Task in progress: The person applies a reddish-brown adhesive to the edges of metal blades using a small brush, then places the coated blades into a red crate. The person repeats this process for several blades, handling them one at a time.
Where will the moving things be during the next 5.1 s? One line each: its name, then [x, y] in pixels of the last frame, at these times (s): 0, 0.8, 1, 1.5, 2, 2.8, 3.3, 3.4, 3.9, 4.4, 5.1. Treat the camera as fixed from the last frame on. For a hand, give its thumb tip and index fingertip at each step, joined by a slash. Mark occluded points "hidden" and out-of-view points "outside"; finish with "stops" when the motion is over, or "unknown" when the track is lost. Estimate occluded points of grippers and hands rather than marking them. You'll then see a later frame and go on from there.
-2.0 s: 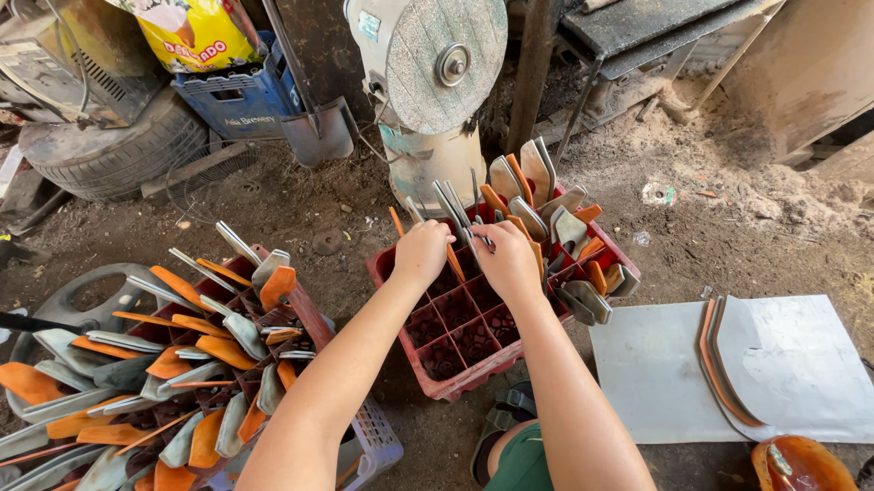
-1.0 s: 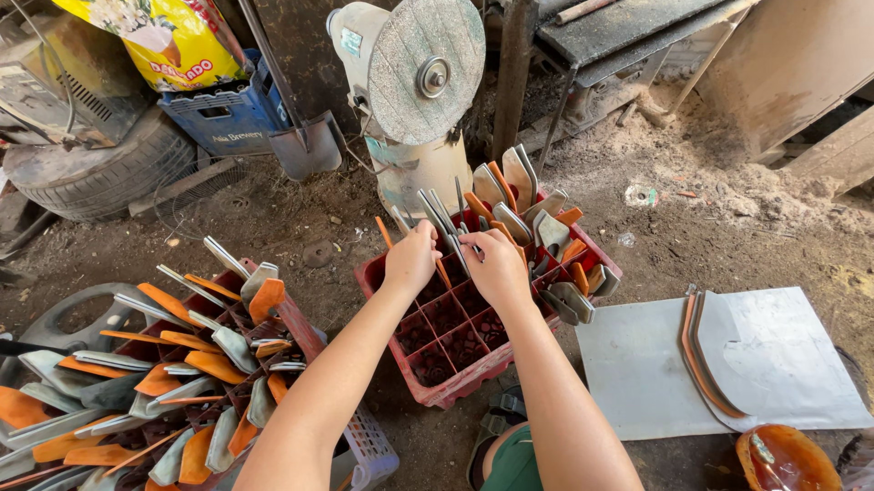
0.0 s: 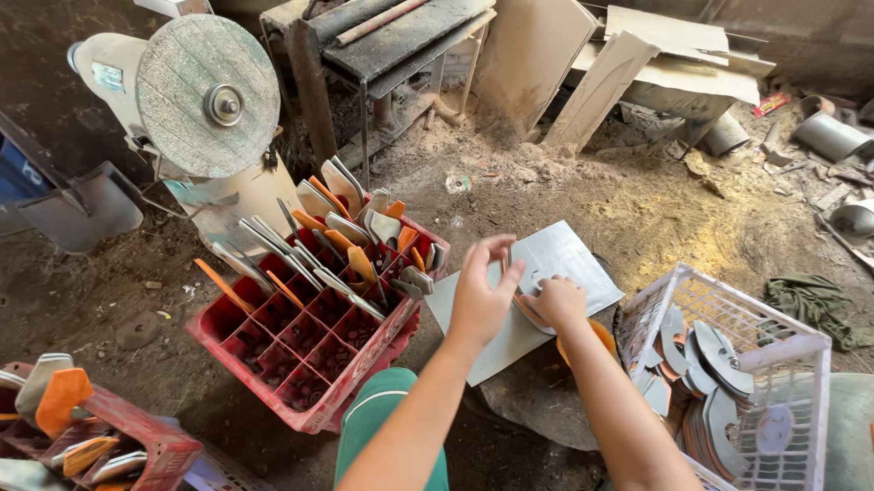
gray notched blade: [533, 289] [519, 275] [501, 311] [489, 310] [494, 311] [517, 276] [595, 301] [617, 307] [642, 316] [646, 297] [614, 297]
orange notched blade: hidden [509, 294] [495, 314] [482, 313] [484, 314] [526, 338] stops
small blue-handled brush: [618, 378] [618, 378] [618, 378] [618, 378] [618, 378] [618, 378] [618, 378] [618, 378] [618, 378] [618, 378] [595, 362]
left hand: [518, 267]/[506, 244] [503, 270]/[501, 258] [498, 284]/[489, 275] [495, 298]/[502, 318] [490, 308]/[495, 313] [502, 279]/[498, 269] [569, 322]/[579, 295] [592, 340]/[610, 317] [589, 361]/[600, 316] [591, 338]/[608, 306] [567, 334]/[576, 305]
right hand: [523, 298]/[541, 289] [536, 294]/[523, 295] [514, 305]/[502, 311] [497, 325]/[499, 324] [493, 328]/[496, 327] [543, 324]/[531, 288] [604, 282]/[587, 275] [611, 280]/[589, 281] [646, 271]/[629, 272] [672, 267]/[643, 261] [612, 384]/[617, 366]

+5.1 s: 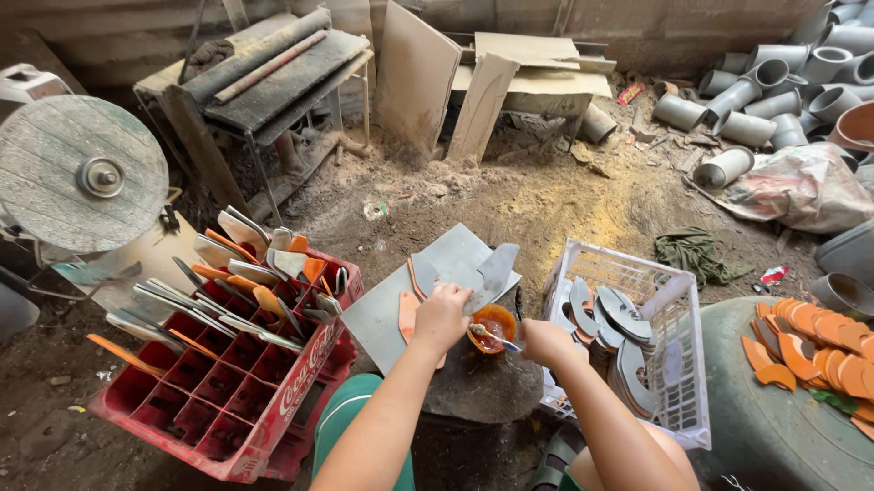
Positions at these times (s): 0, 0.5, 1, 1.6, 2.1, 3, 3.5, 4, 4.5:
small blue-handled brush: [500, 340] [521, 321] [521, 343] [531, 345] [531, 345] [531, 345] [531, 345] [531, 345] [521, 340]
right hand: [522, 358]/[525, 341] [549, 334]/[542, 325] [546, 350]/[544, 335] [594, 483]/[598, 465] [598, 484]/[604, 452] [566, 461]/[579, 449] [604, 419]/[617, 412] [540, 331]/[547, 325] [538, 358]/[538, 346]

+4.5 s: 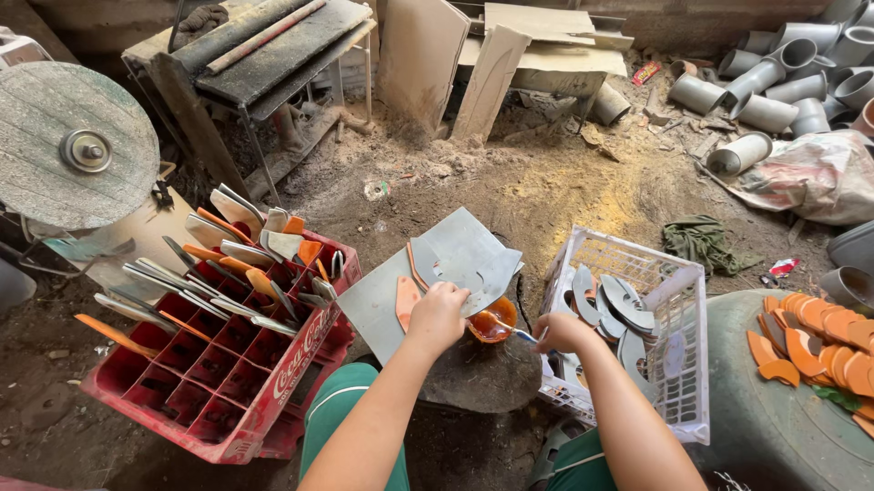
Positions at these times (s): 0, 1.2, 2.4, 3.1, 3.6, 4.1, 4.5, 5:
gray notched blade: [489, 280] [469, 252] [491, 261] [500, 245] [508, 248] [508, 254] stops
small blue-handled brush: [519, 333] [534, 291] [526, 281] [534, 271] [519, 273] [521, 274] [529, 271] [553, 260]
left hand: [460, 321]/[467, 296] [455, 302]/[455, 271] [455, 301]/[466, 277] [453, 285]/[470, 258] [465, 290]/[482, 261] stops
right hand: [535, 350]/[537, 338] [556, 312]/[561, 316] [536, 300]/[539, 294] [536, 289]/[537, 283] [530, 286]/[536, 280] [526, 291]/[535, 287] [540, 283]/[540, 282] [544, 281]/[548, 279]

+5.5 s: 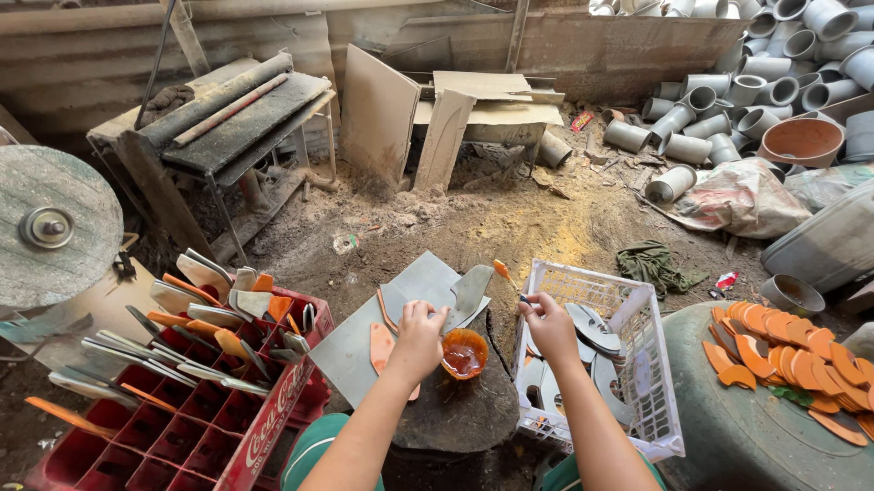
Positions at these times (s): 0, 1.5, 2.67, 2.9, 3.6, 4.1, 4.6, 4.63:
gray notched blade: [467, 295] [470, 316] [456, 291] [453, 289] stops
small blue-handled brush: [516, 288] [494, 317] [487, 310] [490, 312] [469, 329] [468, 316] stops
left hand: [433, 336]/[446, 309] [426, 347]/[445, 323] [430, 336]/[436, 309] [428, 335]/[432, 308] [423, 331]/[417, 294] [431, 331]/[423, 294] [431, 331]/[426, 299] [431, 331]/[428, 302]
right hand: [521, 304]/[527, 302] [506, 328]/[510, 321] [498, 325]/[502, 324] [496, 332]/[498, 332] [479, 338]/[484, 333] [480, 334]/[482, 331] stops

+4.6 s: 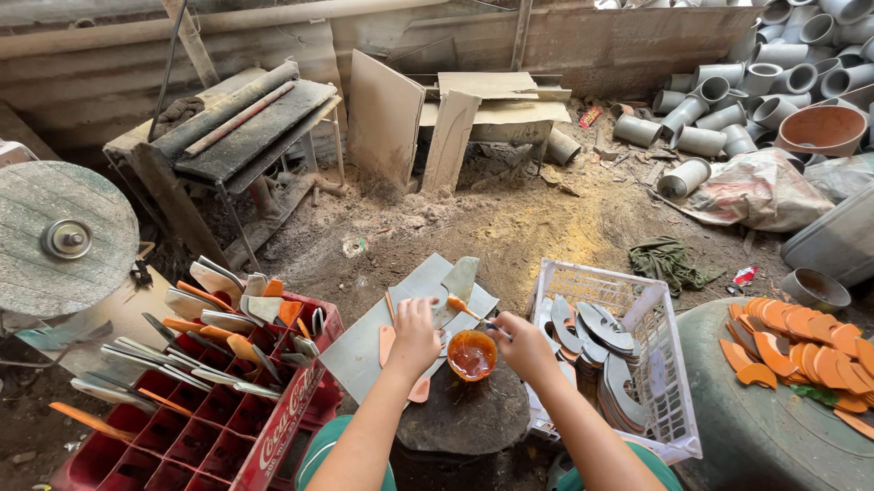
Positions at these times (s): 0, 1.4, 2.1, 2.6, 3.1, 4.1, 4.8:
gray notched blade: [457, 285] [452, 287] [423, 306] [446, 307] [454, 308] [439, 301] [453, 306]
small blue-handled brush: [478, 318] [491, 362] [505, 309] [489, 313] [492, 301] [506, 307] [503, 293]
left hand: [440, 331]/[436, 301] [453, 334]/[440, 307] [395, 316]/[423, 310] [425, 318]/[447, 314] [425, 317]/[453, 316] [411, 314]/[438, 308] [420, 315]/[447, 313]
right hand: [491, 329]/[496, 325] [502, 367]/[509, 365] [525, 321]/[518, 327] [498, 332]/[502, 323] [491, 325]/[497, 325] [508, 325]/[517, 317] [499, 312]/[508, 308]

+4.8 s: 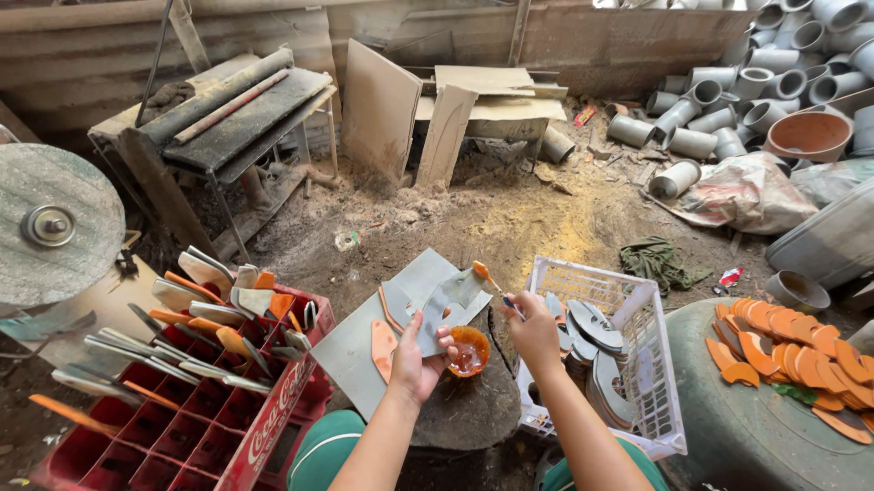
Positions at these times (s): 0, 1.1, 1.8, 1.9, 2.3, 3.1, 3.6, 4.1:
gray notched blade: [449, 304] [429, 300] [441, 300] [445, 301] [448, 302] stops
small blue-handled brush: [500, 292] [491, 352] [503, 300] [488, 309] [466, 322] [495, 309] [511, 300] [515, 291]
right hand: [495, 311]/[504, 307] [503, 360]/[510, 357] [510, 323]/[511, 316] [495, 328]/[499, 318] [482, 328]/[488, 321] [505, 322]/[508, 316] [518, 314]/[523, 306] [519, 310]/[522, 305]

